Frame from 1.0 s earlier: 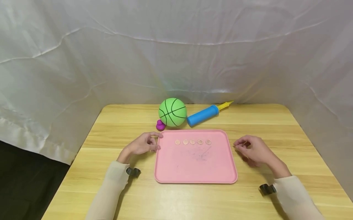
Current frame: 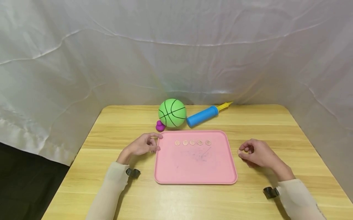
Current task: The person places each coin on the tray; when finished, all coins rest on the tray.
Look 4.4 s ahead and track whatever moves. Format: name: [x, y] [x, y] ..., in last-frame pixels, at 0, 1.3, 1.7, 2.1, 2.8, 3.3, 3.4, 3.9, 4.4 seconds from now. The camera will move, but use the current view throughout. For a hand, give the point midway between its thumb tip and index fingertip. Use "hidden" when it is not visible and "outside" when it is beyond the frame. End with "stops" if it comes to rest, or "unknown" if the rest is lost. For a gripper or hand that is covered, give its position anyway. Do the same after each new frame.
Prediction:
small copper coin: [241, 152] [199, 149] [186, 150] [180, 150] stops
right hand: [240, 153] [200, 149] [187, 151] [181, 149] [184, 147] [202, 147] [207, 146] [228, 145] [240, 153]

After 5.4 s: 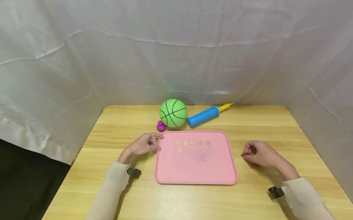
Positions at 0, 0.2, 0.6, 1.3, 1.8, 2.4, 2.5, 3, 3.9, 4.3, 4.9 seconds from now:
small copper coin: [243, 155] [240, 152] [230, 150] [205, 148] [192, 150] [187, 150] stops
right hand: [244, 156] [242, 153] [232, 150] [207, 148] [194, 150] [189, 148] [189, 148] [199, 145] [229, 144] [241, 147] [250, 156]

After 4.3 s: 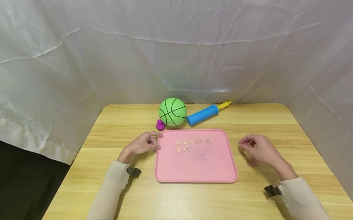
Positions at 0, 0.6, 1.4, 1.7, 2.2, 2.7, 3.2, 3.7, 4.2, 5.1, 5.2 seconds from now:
small copper coin: hidden hidden [251, 155] [251, 154] [252, 154] [240, 148] [219, 148] [202, 147] [194, 148] stops
right hand: [240, 146] [250, 155] [251, 155] [251, 154] [252, 154] [241, 148] [221, 148] [203, 146] [195, 147] [208, 143] [212, 142]

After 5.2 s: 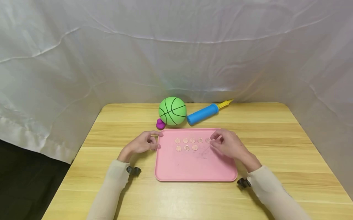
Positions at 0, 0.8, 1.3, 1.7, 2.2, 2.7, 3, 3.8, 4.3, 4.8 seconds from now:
small copper coin: hidden hidden hidden hidden [257, 161] [257, 160] [250, 155] [217, 148] [205, 148] [204, 147]
right hand: [212, 142] [236, 143] [249, 151] [253, 160] [257, 161] [256, 161] [252, 156] [219, 148] [207, 147] [205, 145]

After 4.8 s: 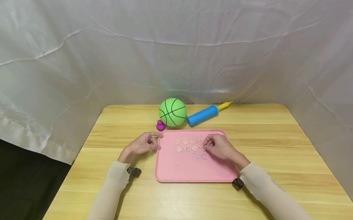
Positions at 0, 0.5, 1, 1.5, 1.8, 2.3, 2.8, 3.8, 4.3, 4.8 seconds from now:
small copper coin: [250, 163] [250, 163] [250, 163] [250, 163] [250, 163] [251, 162] [249, 160] [245, 150] [227, 145] [214, 147]
right hand: [205, 146] [215, 148] [228, 149] [243, 151] [248, 158] [250, 163] [249, 162] [246, 151] [229, 145] [215, 146]

